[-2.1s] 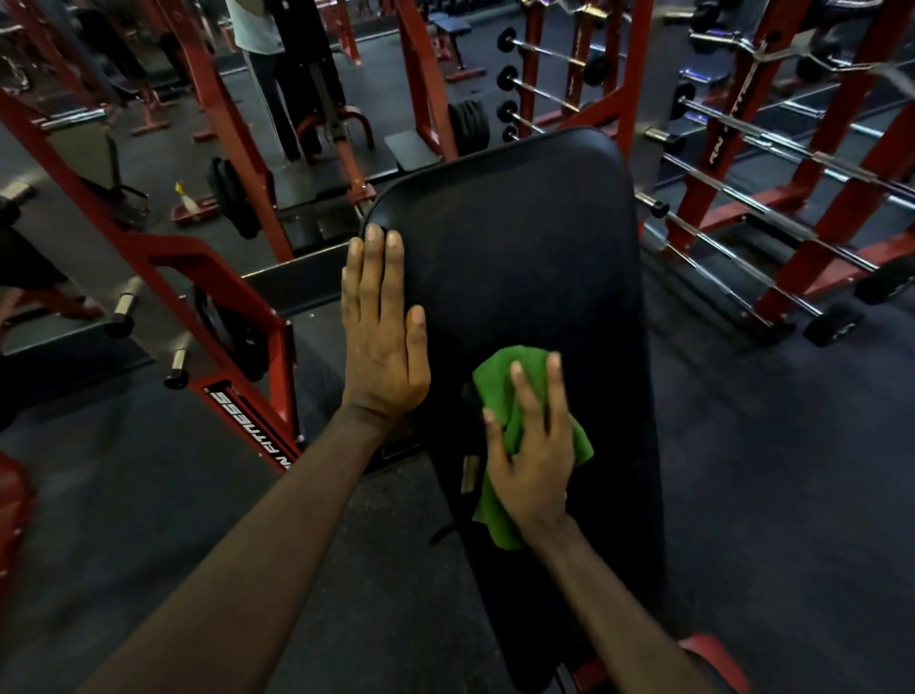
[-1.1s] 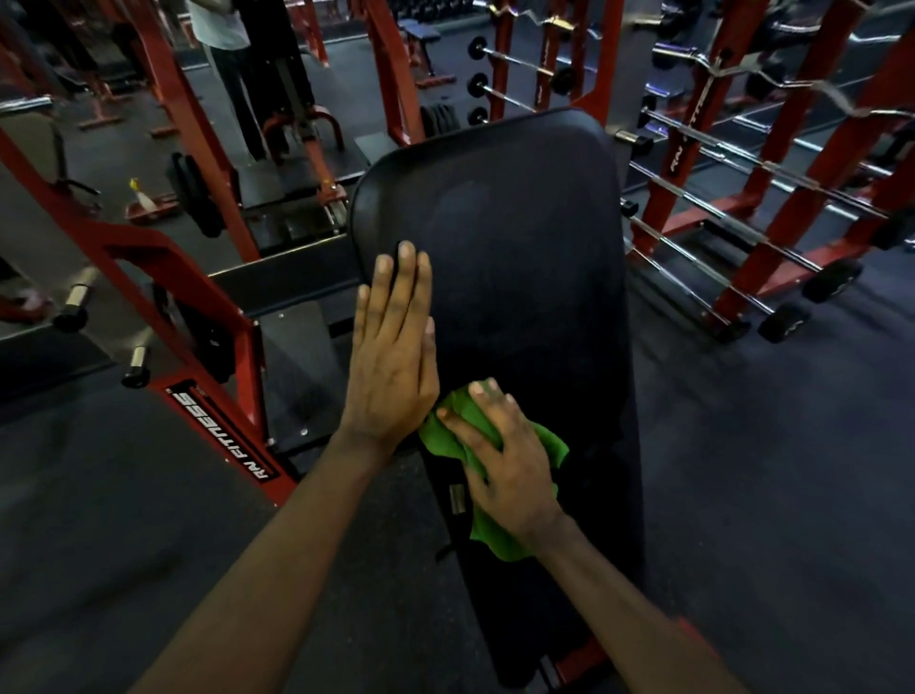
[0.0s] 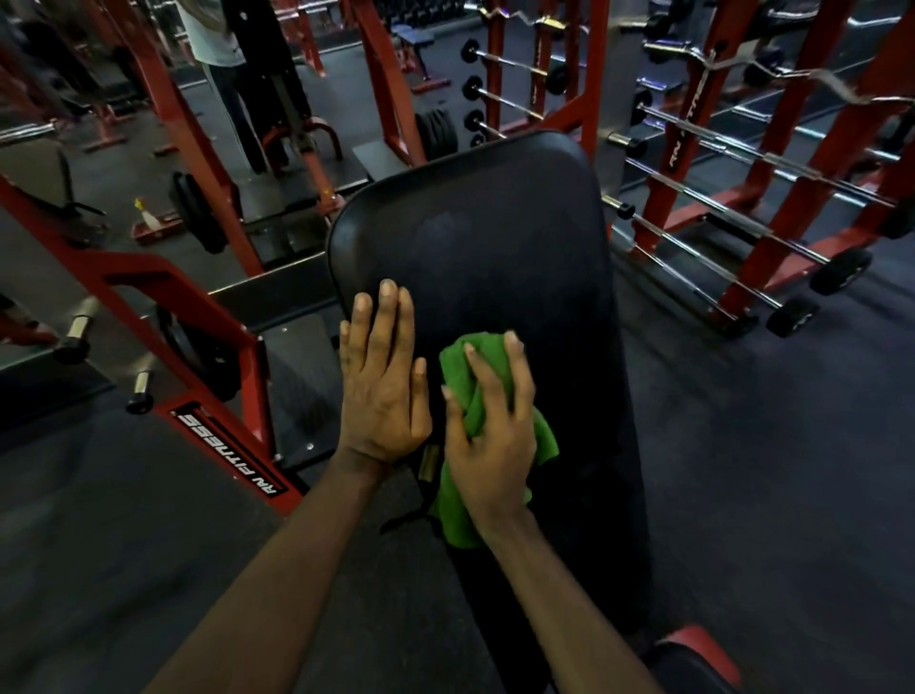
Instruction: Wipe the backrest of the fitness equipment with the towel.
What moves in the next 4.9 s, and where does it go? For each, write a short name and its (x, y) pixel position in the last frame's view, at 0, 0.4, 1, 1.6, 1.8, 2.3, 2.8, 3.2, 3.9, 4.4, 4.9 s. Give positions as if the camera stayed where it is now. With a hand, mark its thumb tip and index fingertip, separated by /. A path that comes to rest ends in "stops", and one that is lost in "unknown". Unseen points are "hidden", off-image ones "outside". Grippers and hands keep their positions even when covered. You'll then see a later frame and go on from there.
green microfiber towel: (480, 424) (563, 377) (578, 395) (598, 384) (601, 459) (604, 407) (597, 348) (546, 492) (461, 546) (481, 558) (491, 581)
left hand: (419, 353)/(395, 289) (418, 352)/(395, 290) (418, 352)/(394, 290) (418, 351)/(393, 290) (417, 349)/(390, 289) (415, 351)/(385, 290) (413, 350)/(388, 291) (414, 351)/(392, 293) (414, 349)/(394, 294) (411, 354)/(395, 300) (418, 368)/(397, 324)
right hand: (465, 386)/(478, 348) (548, 332)/(576, 300) (580, 349)/(614, 321) (600, 339)/(632, 319) (605, 409)/(636, 390) (601, 355)/(630, 336) (598, 296)/(627, 277) (523, 451)/(544, 420) (446, 520)/(430, 484) (462, 523)/(456, 488) (472, 564)/(468, 530)

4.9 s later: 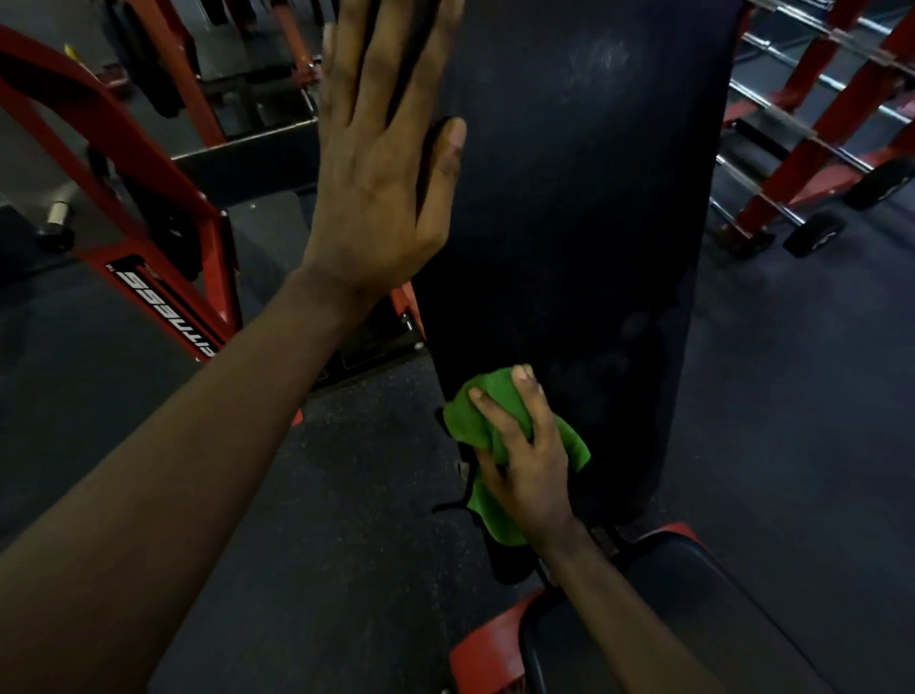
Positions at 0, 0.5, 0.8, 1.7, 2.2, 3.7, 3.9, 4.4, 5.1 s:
green microfiber towel: (505, 446) (497, 428) (510, 451) (555, 356) (598, 379) (653, 346) (650, 391) (659, 385) (661, 386)
left hand: (439, 109)/(410, 19) (481, 234)/(499, 165) (482, 239)/(503, 176) (475, 243)/(502, 178) (480, 246)/(505, 179) (536, 303)/(583, 248) (537, 306)/(587, 255) stops
right hand: (480, 428)/(480, 386) (471, 408)/(484, 363) (489, 422)/(497, 385) (531, 322)/(565, 279) (600, 323)/(635, 297) (664, 294)/(701, 267) (663, 333)/(696, 309) (680, 329)/(710, 309) (679, 333)/(708, 315)

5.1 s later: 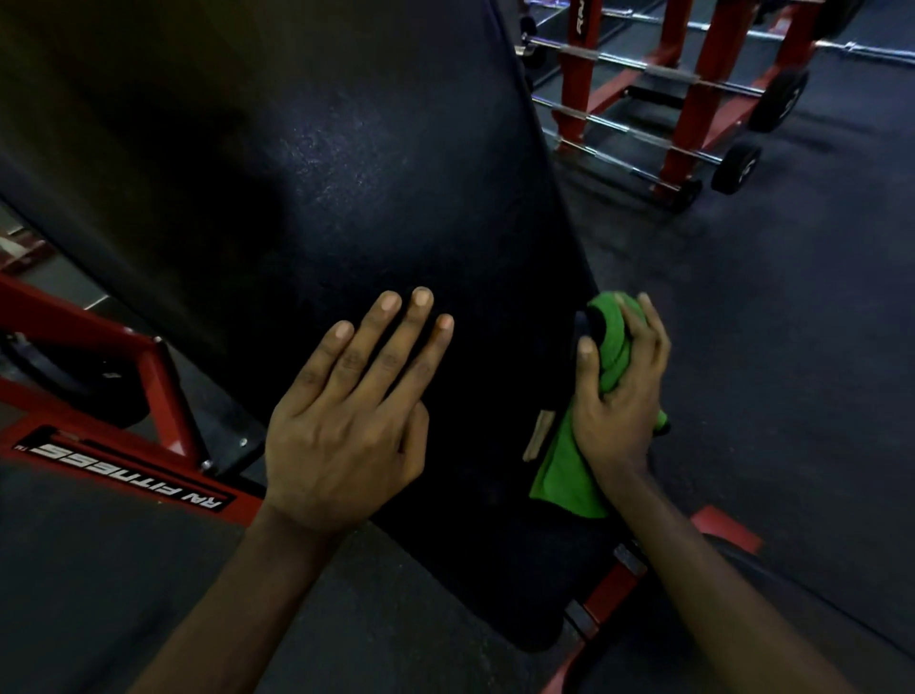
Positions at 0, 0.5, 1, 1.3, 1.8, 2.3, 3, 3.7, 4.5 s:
green microfiber towel: (598, 403) (598, 382) (591, 359) (612, 438) (609, 434) (508, 542) (496, 578) (471, 580) (430, 602)
left hand: (404, 377)/(437, 308) (404, 380)/(436, 308) (404, 377)/(437, 308) (404, 378)/(438, 309) (406, 379)/(439, 308) (404, 390)/(430, 316) (413, 419)/(456, 354) (416, 424)/(456, 369) (418, 431)/(460, 379)
right hand: (594, 340)/(620, 309) (595, 313)/(618, 280) (596, 289)/(614, 264) (615, 375)/(634, 351) (614, 379)/(636, 353) (483, 496)/(516, 441) (499, 513)/(532, 476) (480, 521)/(510, 489) (430, 555)/(462, 513)

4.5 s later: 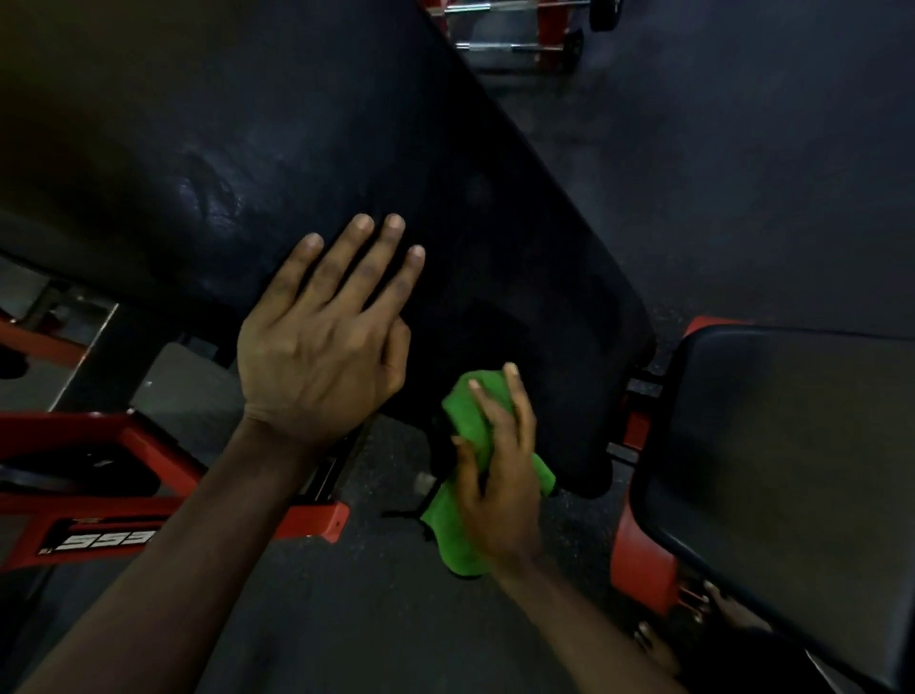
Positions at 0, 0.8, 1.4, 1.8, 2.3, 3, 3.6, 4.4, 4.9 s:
green microfiber towel: (480, 465) (560, 398) (514, 288) (511, 257) (569, 294) (571, 259) (579, 305) (605, 327) (578, 440)
left hand: (393, 301)/(410, 236) (388, 302)/(409, 241) (392, 301)/(415, 241) (386, 299)/(409, 237) (477, 310)/(478, 241) (480, 310)/(482, 240) (479, 307)/(482, 240) (538, 313)/(546, 249) (546, 314)/(551, 247)
right hand: (463, 429)/(474, 379) (571, 332)/(589, 310) (505, 214)/(522, 181) (490, 186)/(507, 153) (551, 222)/(566, 196) (555, 198)/(569, 172) (566, 252)/(581, 223) (604, 273)/(619, 257) (582, 390)/(600, 364)

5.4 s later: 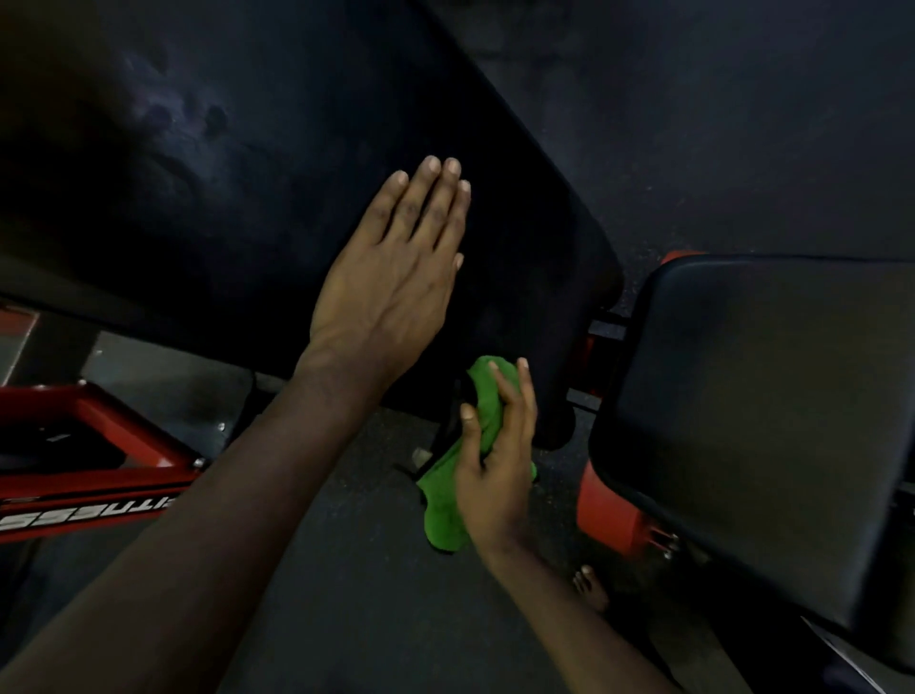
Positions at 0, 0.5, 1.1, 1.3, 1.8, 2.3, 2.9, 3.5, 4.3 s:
green microfiber towel: (475, 451) (457, 460) (489, 433) (499, 413) (536, 375) (557, 351) (572, 284) (595, 260) (574, 317)
left hand: (463, 244)/(462, 161) (463, 250)/(462, 165) (466, 253)/(463, 166) (466, 250)/(464, 164) (473, 249)/(465, 164) (515, 173)/(521, 104) (560, 155)/(538, 114) (558, 157)/(539, 118) (563, 161)/(542, 122)
right hand: (474, 405)/(494, 367) (465, 415)/(487, 373) (499, 375)/(519, 341) (524, 340)/(542, 312) (544, 309)/(563, 287) (571, 292)/(589, 274) (589, 217)/(603, 207) (587, 189)/(593, 185) (583, 272)/(593, 243)

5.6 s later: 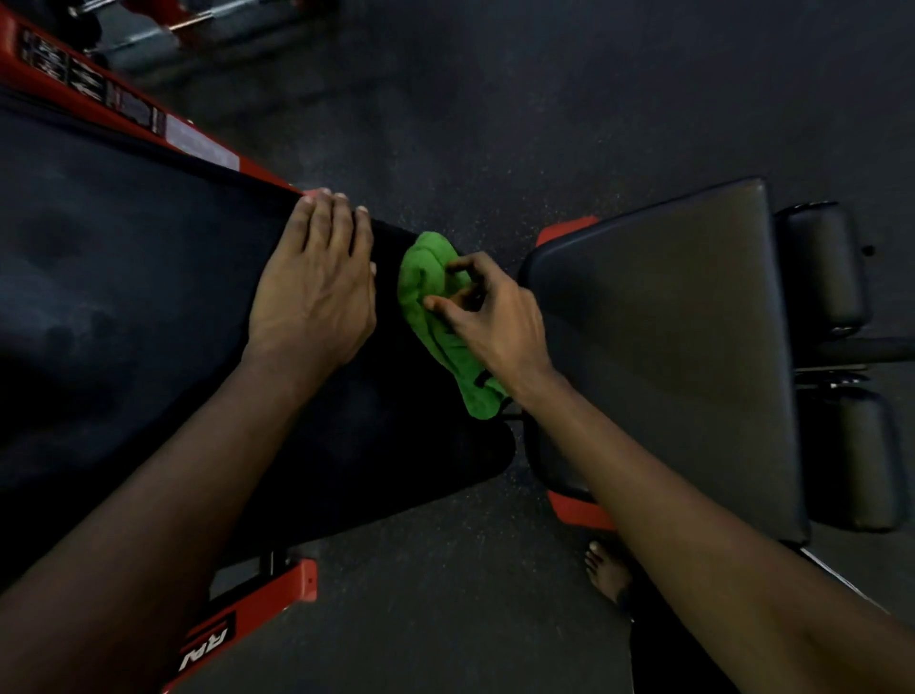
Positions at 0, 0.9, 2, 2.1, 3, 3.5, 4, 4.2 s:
green microfiber towel: (445, 321) (478, 359) (462, 428) (475, 482) (477, 406) (476, 322) (449, 417) (451, 422)
left hand: (374, 254)/(352, 191) (381, 253)/(359, 186) (387, 288)/(372, 224) (395, 292)/(378, 223) (402, 288)/(383, 218) stops
right hand: (430, 297)/(450, 267) (470, 306)/(488, 298) (454, 412)/(478, 376) (473, 428)/(487, 404) (466, 357)/(482, 336) (465, 275)/(473, 279) (438, 413)/(463, 369) (436, 414)/(461, 363)

